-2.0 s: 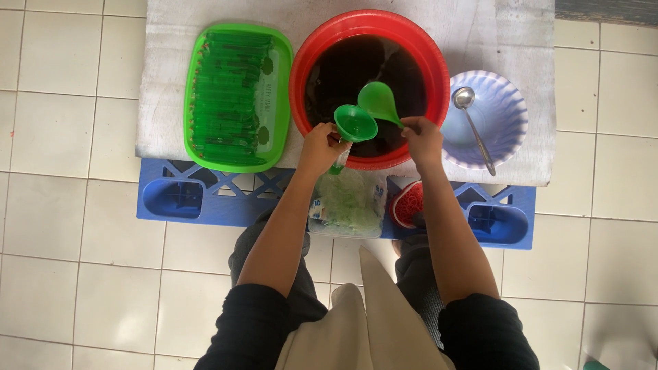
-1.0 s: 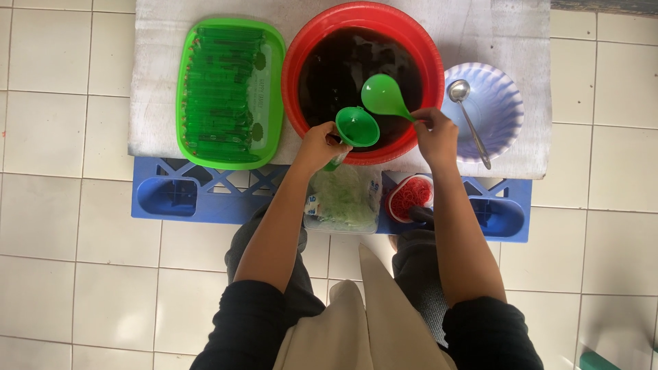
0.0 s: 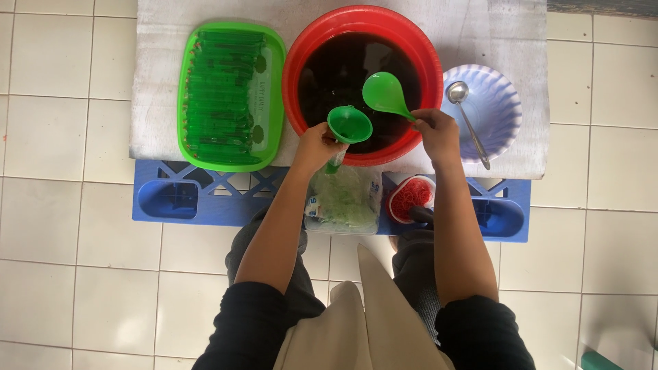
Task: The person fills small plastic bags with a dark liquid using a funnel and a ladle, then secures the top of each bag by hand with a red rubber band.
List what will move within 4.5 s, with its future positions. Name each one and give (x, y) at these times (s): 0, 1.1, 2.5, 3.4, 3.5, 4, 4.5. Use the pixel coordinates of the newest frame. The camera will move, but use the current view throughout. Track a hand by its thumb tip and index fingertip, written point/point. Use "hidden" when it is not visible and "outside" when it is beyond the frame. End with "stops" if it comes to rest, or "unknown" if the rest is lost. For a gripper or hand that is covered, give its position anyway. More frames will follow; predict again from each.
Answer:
green plastic ladle: (388, 97) (378, 143) (372, 113) (373, 145) (374, 140) (373, 95) (382, 97)
right hand: (419, 122)/(414, 113) (397, 148)/(390, 143) (409, 131)/(400, 121) (392, 148)/(388, 144) (391, 145)/(387, 141) (409, 124)/(401, 114) (414, 123)/(408, 115)

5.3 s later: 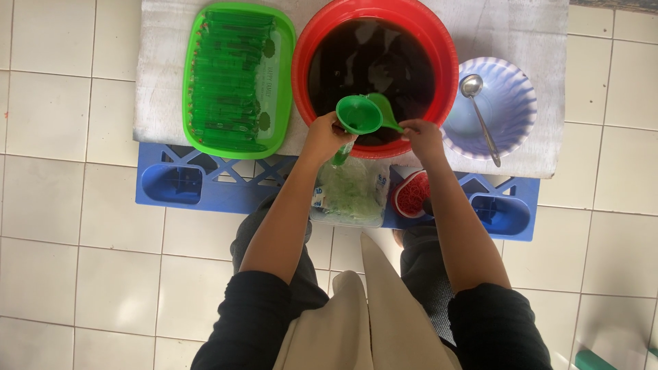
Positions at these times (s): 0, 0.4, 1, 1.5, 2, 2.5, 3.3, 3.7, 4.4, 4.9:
green plastic ladle: (383, 111) (385, 87) (394, 89) (392, 130) (385, 87) (380, 100) (383, 133) (383, 89) (395, 85) (398, 129)
right hand: (407, 130)/(401, 124) (421, 111)/(414, 104) (425, 108)/(422, 105) (406, 148)/(406, 137) (404, 122)/(401, 105) (414, 128)/(405, 110) (402, 147)/(398, 138) (402, 120)/(400, 108) (422, 118)/(419, 101) (420, 145)/(412, 137)

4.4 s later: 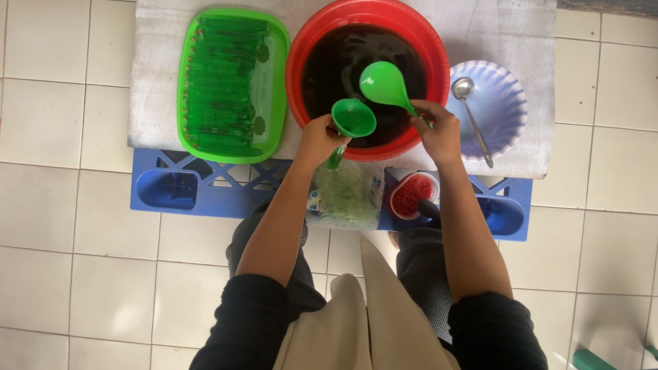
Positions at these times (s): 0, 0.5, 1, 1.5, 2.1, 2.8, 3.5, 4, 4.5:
green plastic ladle: (388, 87) (392, 131) (377, 120) (379, 92) (386, 102) (374, 104) (368, 102) (383, 130) (372, 129)
right hand: (414, 119)/(411, 103) (414, 147)/(406, 139) (397, 135)/(393, 128) (414, 122)/(406, 107) (415, 126)/(410, 118) (398, 128)/(394, 120) (407, 122)/(397, 111) (410, 145)/(404, 137) (388, 139)/(383, 134)

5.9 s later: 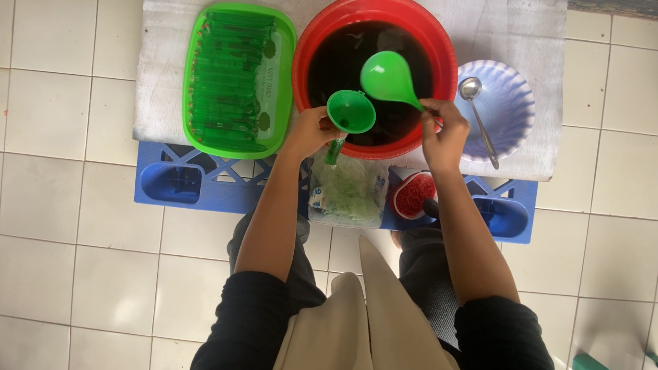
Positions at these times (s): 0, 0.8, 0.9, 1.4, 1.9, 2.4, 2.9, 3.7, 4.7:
green plastic ladle: (392, 81) (385, 129) (382, 126) (360, 169) (349, 182) stops
green plastic funnel: (351, 112) (343, 118) (342, 117) (339, 122) (355, 151) (390, 165) (339, 206) stops
narrow clear plastic bag: (334, 151) (331, 153) (330, 152) (329, 155) (337, 167) (342, 165) (353, 171) (377, 164) (362, 170)
left hand: (346, 131)/(345, 122) (341, 137)/(334, 129) (339, 137)/(335, 128) (336, 140)/(331, 127) (345, 158)/(343, 149) (341, 158)/(344, 157) (352, 154)/(358, 155) (380, 151)/(386, 153) (364, 157)/(371, 159)
right hand: (427, 115)/(421, 106) (415, 147)/(408, 134) (415, 145)/(407, 135) (389, 174)/(387, 166) (363, 174)/(381, 147) (389, 175)/(396, 172) (386, 179)/(389, 171) (413, 192)/(414, 187) (427, 183)/(432, 182)

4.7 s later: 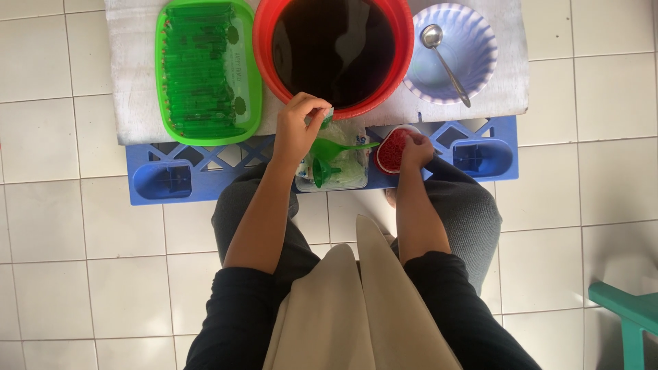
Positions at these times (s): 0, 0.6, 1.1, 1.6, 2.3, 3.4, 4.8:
narrow clear plastic bag: (326, 119) (324, 117) (322, 86) (327, 83) (327, 86) (326, 95) (331, 91)
left hand: (325, 106)/(331, 106) (325, 97)/(327, 97) (308, 57)/(313, 49) (333, 68)/(335, 61) (334, 71)/(334, 63) (331, 79)/(331, 76) (340, 74)/(336, 74)
right hand: (406, 139)/(410, 136) (334, 106)/(331, 99) (329, 75)/(332, 75) (335, 67)/(336, 68) (333, 75)/(335, 73) (334, 84)/(330, 81) (390, 50)/(377, 36)

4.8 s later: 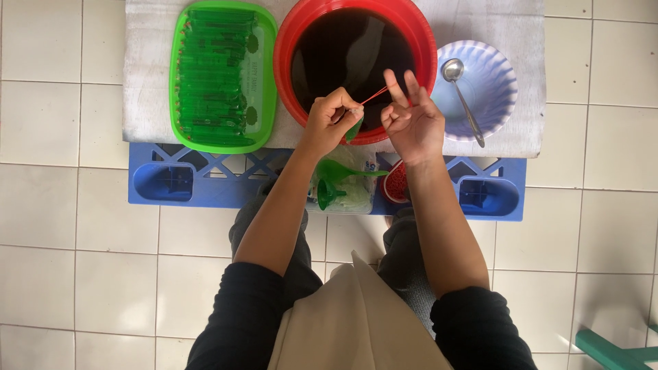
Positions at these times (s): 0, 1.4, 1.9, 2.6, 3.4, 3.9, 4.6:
narrow clear plastic bag: (353, 126) (495, 127) (512, 188) (367, 186) (382, 118) (373, 111) (361, 136)
red rubber band: (374, 96) (413, 149) (421, 179) hidden hidden hidden hidden
left hand: (364, 111)/(360, 111) (436, 128)/(443, 121) (450, 164)/(454, 161) (429, 150)/(436, 144) (372, 121)/(372, 123) (367, 109)/(368, 112) (359, 104)/(357, 103)
right hand: (417, 92)/(406, 75) (393, 172)/(379, 169) (384, 204)/(374, 192) (425, 162)/(414, 174) (393, 105)/(393, 78) (374, 108)/(398, 65) (347, 124)/(352, 84)

